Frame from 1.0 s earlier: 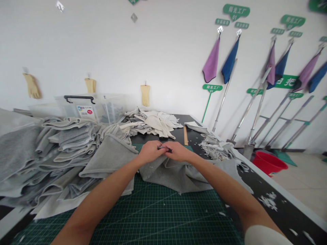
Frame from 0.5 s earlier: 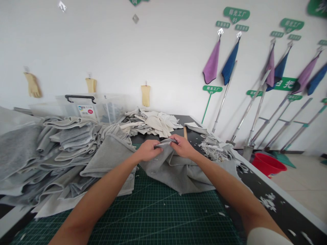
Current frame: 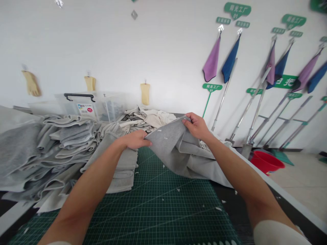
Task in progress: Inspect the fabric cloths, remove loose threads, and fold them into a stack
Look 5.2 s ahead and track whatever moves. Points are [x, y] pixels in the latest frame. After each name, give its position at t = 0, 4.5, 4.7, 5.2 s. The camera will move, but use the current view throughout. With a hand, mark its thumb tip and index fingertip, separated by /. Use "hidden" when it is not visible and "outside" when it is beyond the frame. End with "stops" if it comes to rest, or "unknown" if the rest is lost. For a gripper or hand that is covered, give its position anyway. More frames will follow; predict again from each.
gray fabric cloth: [181, 150] [171, 108] [165, 97] [170, 135]
left hand: [151, 144]/[146, 146] [139, 46]/[137, 37] [140, 54]/[138, 53] [153, 115]/[153, 116]
right hand: [183, 121]/[183, 120] [193, 48]/[195, 48] [192, 59]/[196, 61] [193, 118]/[195, 117]

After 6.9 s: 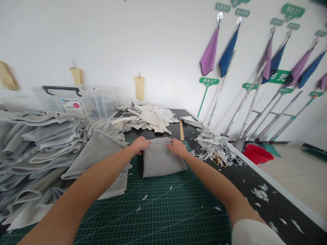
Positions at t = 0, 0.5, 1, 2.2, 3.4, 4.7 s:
gray fabric cloth: [162, 159] [163, 160] [165, 162] [159, 150] [159, 153] [160, 148]
right hand: [168, 143]/[171, 142] [170, 145]/[173, 143] [171, 146]/[173, 143] [161, 144]/[162, 141] [176, 140]/[175, 142] [175, 132]/[169, 132]

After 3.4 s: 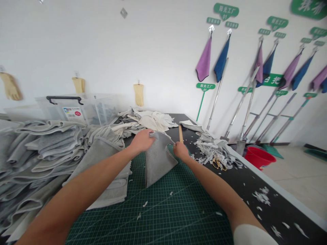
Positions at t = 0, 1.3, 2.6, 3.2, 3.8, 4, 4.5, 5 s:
gray fabric cloth: [158, 158] [159, 153] [161, 144] [154, 139] [156, 135] [156, 136] [153, 126] [156, 131]
left hand: [154, 138]/[154, 134] [158, 137]/[160, 134] [153, 135]/[152, 131] [145, 123]/[144, 119] [150, 116]/[147, 114] [146, 119]/[145, 117] [141, 113]/[139, 111] [143, 114]/[142, 112]
right hand: [175, 145]/[174, 147] [174, 137]/[168, 137] [177, 126]/[179, 119] [170, 136]/[171, 131] [177, 131]/[164, 133] [182, 129]/[167, 130] [177, 130]/[171, 137] [183, 128]/[167, 129]

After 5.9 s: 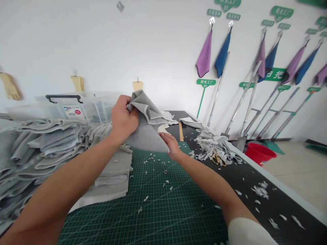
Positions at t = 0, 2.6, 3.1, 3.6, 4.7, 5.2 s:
gray fabric cloth: [146, 125] hidden [59, 136] [57, 138] [45, 142] [45, 142]
blue thread snips: hidden [157, 146] [157, 146] [155, 146] [142, 173] [117, 151]
right hand: [163, 133]/[159, 134] [178, 145]/[179, 149] [162, 148]/[165, 148] [158, 147]/[161, 147] [145, 175]/[146, 174] [131, 176]/[137, 156]

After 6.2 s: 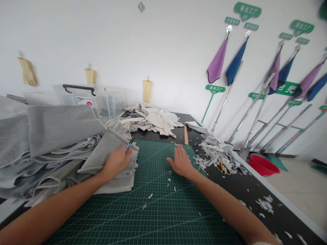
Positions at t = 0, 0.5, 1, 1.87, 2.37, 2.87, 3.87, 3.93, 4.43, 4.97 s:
right hand: [169, 159]/[176, 149] [133, 215]/[134, 186] [182, 171]/[181, 163] [162, 144]/[165, 138] [179, 150]/[182, 145] [191, 148]/[198, 143] [184, 146]/[187, 145] [185, 144]/[188, 144] [186, 141]/[188, 139] [181, 144]/[188, 146]

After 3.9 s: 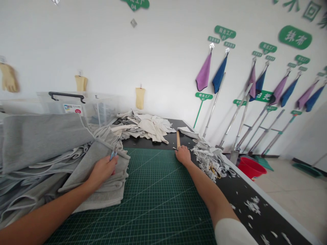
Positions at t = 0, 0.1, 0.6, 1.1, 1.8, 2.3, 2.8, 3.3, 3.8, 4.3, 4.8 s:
right hand: [175, 151]/[178, 150] [176, 150]/[179, 150] [178, 146]/[180, 144] [173, 150]/[179, 151] outside/[148, 203] [206, 203]/[206, 185] [175, 203]/[172, 180] [178, 163]/[184, 155] [125, 181]/[130, 164] [123, 180]/[123, 166] [146, 179]/[147, 166]

